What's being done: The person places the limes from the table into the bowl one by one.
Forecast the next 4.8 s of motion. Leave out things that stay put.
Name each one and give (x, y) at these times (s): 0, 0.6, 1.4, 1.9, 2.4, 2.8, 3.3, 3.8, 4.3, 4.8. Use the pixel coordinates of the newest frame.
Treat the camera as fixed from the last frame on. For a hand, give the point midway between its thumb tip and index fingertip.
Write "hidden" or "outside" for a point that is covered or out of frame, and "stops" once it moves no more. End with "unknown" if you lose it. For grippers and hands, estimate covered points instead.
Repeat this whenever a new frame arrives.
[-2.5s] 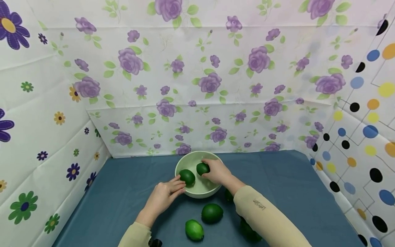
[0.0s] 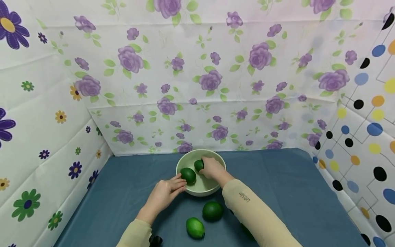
right hand: (198, 164) (196, 162) (198, 161) (213, 156) (250, 186) (259, 200) (261, 208) (259, 211) (252, 214) (245, 217)

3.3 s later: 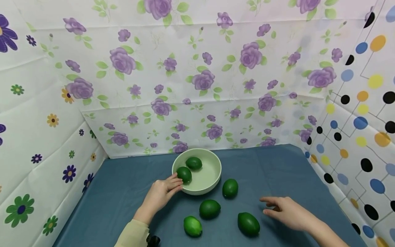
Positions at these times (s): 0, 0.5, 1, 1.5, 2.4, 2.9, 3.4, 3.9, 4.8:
right hand: (256, 203) (254, 206) (247, 210) (241, 213) (237, 220) (239, 218) (238, 216) (239, 216) (238, 213)

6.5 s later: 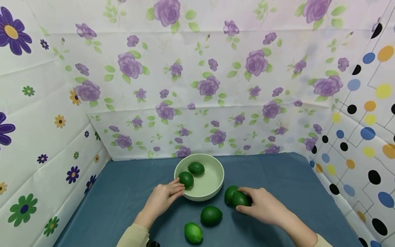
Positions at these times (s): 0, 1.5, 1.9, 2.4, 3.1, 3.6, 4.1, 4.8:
large dark green lime: (241, 201) (213, 175) (209, 171) (207, 173) stops
right hand: (232, 197) (206, 172) (205, 171) (206, 174) stops

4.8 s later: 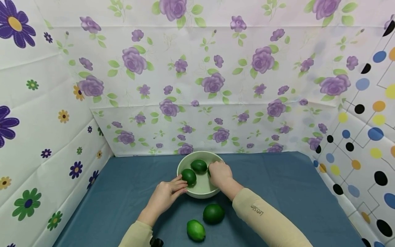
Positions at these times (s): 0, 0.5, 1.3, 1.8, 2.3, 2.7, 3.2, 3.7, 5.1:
right hand: (209, 172) (209, 171) (209, 170) (208, 172) (206, 173) (206, 172) (214, 161) (228, 163) (234, 177)

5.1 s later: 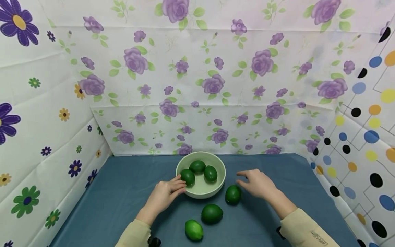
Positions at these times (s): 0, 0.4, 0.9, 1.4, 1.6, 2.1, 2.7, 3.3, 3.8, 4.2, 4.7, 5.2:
dark green lime: (233, 195) (233, 195) (233, 195) (233, 195) (233, 196) (233, 198) (233, 197) (235, 196) (238, 183) (235, 178) (218, 177) (206, 180)
right hand: (232, 177) (231, 182) (229, 188) (228, 192) (227, 194) (226, 197) (226, 196) (228, 193) (230, 181) (226, 175) (210, 174) (200, 178)

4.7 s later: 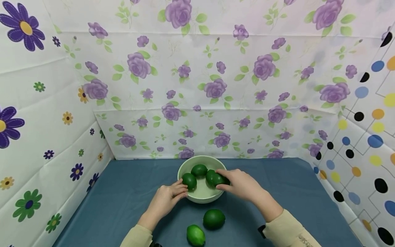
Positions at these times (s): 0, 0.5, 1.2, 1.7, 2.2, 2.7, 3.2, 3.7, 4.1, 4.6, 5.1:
dark green lime: (220, 181) (209, 184) (206, 186) (202, 190) stops
right hand: (212, 178) (202, 182) (199, 186) (197, 189) (196, 193) (196, 192) (196, 192) (195, 190) (195, 188) (196, 187) (198, 185)

